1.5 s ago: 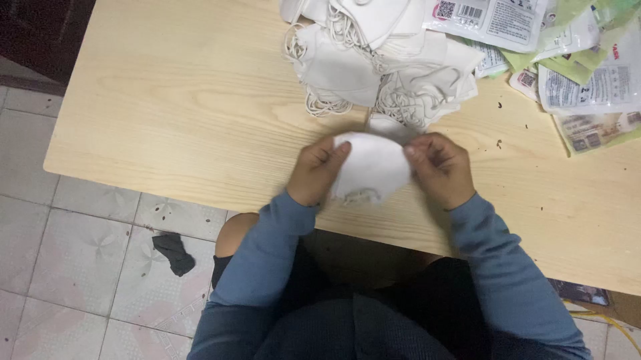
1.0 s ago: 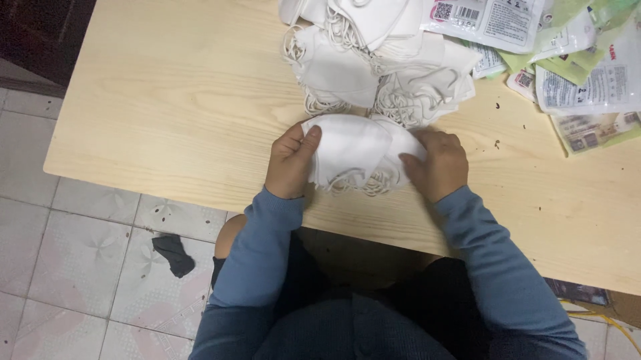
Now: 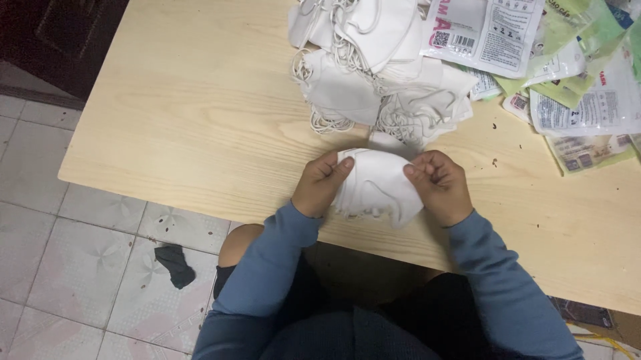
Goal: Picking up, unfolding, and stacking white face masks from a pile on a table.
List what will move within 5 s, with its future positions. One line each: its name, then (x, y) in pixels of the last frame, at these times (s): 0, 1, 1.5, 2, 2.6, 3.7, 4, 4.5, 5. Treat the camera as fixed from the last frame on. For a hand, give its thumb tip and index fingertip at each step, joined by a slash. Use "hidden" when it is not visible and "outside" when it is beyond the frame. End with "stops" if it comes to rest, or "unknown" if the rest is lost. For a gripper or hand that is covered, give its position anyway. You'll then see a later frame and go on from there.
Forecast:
stack of white face masks: (369, 182) (352, 161) (347, 158) (373, 193) (371, 188) (366, 180) stops
white face mask: (389, 142) (399, 168) (426, 161) (381, 191) hidden hidden hidden hidden hidden
white face mask: hidden hidden hidden (392, 145) (392, 145) (398, 149) (411, 161) stops
left hand: (348, 161)/(354, 158) (313, 139)/(313, 121) (328, 152)/(335, 139) (357, 162)/(366, 163) (349, 156)/(359, 161) (347, 155)/(350, 157) (342, 160)/(346, 164) (345, 160)/(353, 163) (340, 161)/(348, 161)
right hand: (412, 168)/(414, 166) (407, 165)/(416, 161) (462, 149)/(470, 145) (402, 176)/(406, 170) (405, 169)/(410, 164) (410, 156)/(411, 144) (430, 154)/(427, 147) (420, 163)/(429, 145) (432, 157)/(439, 150)

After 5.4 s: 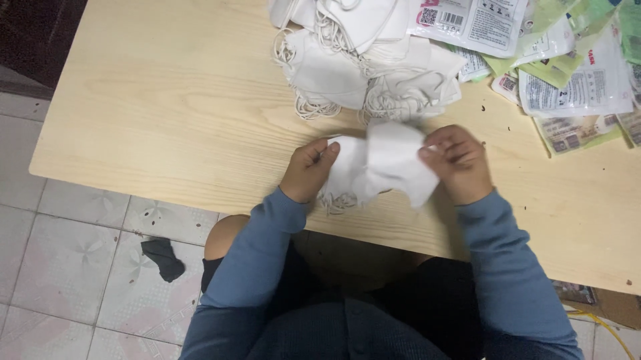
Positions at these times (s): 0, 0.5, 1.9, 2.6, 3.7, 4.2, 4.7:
stack of white face masks: (348, 172) (360, 178) (355, 183) (350, 180) (367, 172) (363, 177) (369, 178)
white face mask: (401, 163) (367, 175) hidden hidden hidden hidden hidden
white face mask: hidden (387, 131) (386, 165) (389, 166) hidden hidden hidden
white face mask: (327, 72) (327, 72) (327, 72) (327, 72) (327, 72) (319, 62) (399, 79)
left hand: (329, 147)/(337, 151) (345, 145)/(353, 144) (339, 137)/(353, 144) (341, 144)/(348, 139) (346, 142)/(353, 152) (353, 148)/(362, 147) (352, 157)/(361, 157)
right hand: (423, 148)/(432, 141) (386, 162)/(391, 152) (413, 153)/(419, 148) (419, 148)/(426, 145) unknown

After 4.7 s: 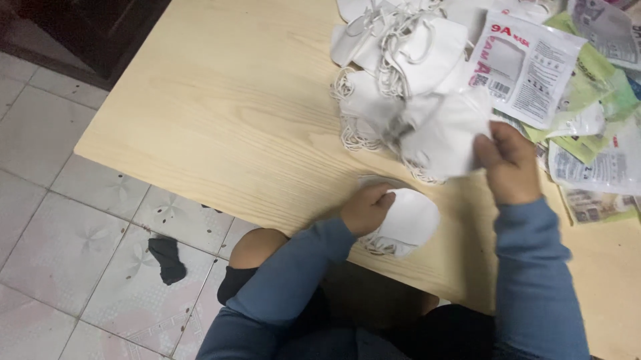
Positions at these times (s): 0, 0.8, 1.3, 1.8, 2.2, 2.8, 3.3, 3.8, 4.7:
white face mask: (449, 132) (476, 202) (422, 214) hidden hidden hidden hidden hidden hidden
white face mask: hidden hidden (491, 190) (491, 190) (486, 197) (484, 199) (523, 205) (475, 229) hidden
white face mask: hidden hidden hidden hidden hidden hidden hidden (469, 180) (458, 197)
left hand: (392, 195)/(399, 197) (386, 184)/(393, 191) (384, 189)/(390, 195) (393, 186)/(392, 197) (392, 184)/(399, 185) (389, 188)/(396, 186) (388, 186)/(398, 181) (400, 194)/(408, 191) (386, 190)/(389, 194)
right hand: (477, 138)/(473, 135) (504, 191)/(503, 188) (438, 203)/(438, 198) (463, 190)/(463, 186) (461, 200)/(489, 178) (461, 200)/(482, 186) (510, 188)/(523, 186) (428, 210)/(433, 204) (464, 191)/(484, 176)

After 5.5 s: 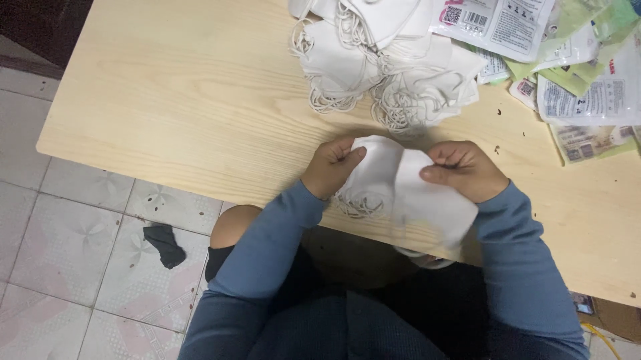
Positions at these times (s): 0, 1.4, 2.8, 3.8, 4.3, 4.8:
stack of white face masks: (371, 173) (342, 123) (379, 170) (371, 159) (366, 155) (361, 154)
small stack of white face masks: hidden (367, 182) (439, 142) (429, 158) (423, 168) (423, 168)
left hand: (366, 146)/(373, 142) (299, 105)/(302, 94) (364, 145)/(372, 140) (347, 135)/(347, 106) (350, 147)/(363, 144) (352, 143)/(362, 138)
right hand: (420, 172)/(422, 168) (361, 175)/(376, 146) (404, 159)/(410, 157) (426, 155)/(444, 124) (434, 146)/(445, 129) (458, 131)/(458, 129)

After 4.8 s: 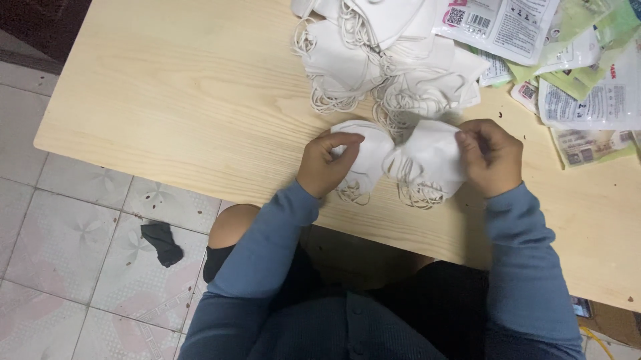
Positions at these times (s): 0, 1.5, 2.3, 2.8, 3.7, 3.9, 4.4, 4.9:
stack of white face masks: (363, 154) (372, 168) (377, 172) (377, 172) (374, 170) (372, 170) (372, 173) (372, 176)
white face mask: (431, 152) (378, 168) hidden hidden hidden hidden hidden hidden
white face mask: hidden (432, 155) (392, 182) (388, 180) hidden hidden hidden hidden
white face mask: hidden hidden hidden hidden (428, 153) (427, 153) (432, 180) (393, 182)
left hand: (354, 143)/(364, 139) (354, 143)/(357, 150) (364, 148)/(370, 154) (364, 149)/(369, 155) (354, 140)/(357, 135) (349, 142)/(356, 144) (356, 139)/(368, 143) (363, 145)/(373, 148)
right hand: (460, 133)/(459, 131) (442, 142)/(449, 131) (401, 156)/(404, 155) (403, 153)/(405, 151) (430, 154)/(447, 129) (435, 149)/(447, 130) (437, 149)/(441, 140) (399, 155)/(402, 150)

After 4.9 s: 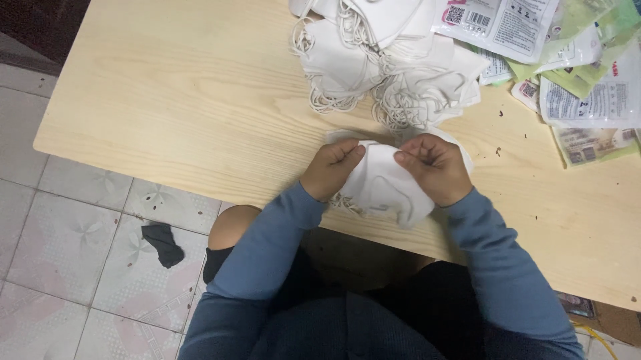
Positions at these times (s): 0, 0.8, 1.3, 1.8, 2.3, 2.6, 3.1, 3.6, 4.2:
white face mask: hidden (430, 156) (428, 154) (435, 155) (397, 182) (387, 183) hidden hidden hidden
white face mask: hidden hidden hidden hidden hidden hidden (430, 157) (440, 151) (395, 177)
right hand: (398, 155)/(401, 150) (435, 151)/(447, 125) (433, 154)/(444, 128) (455, 134)/(463, 128) (401, 157)/(405, 150) (394, 159)/(396, 152) (428, 152)/(441, 124) (452, 138)/(459, 132) (397, 161)/(403, 160)

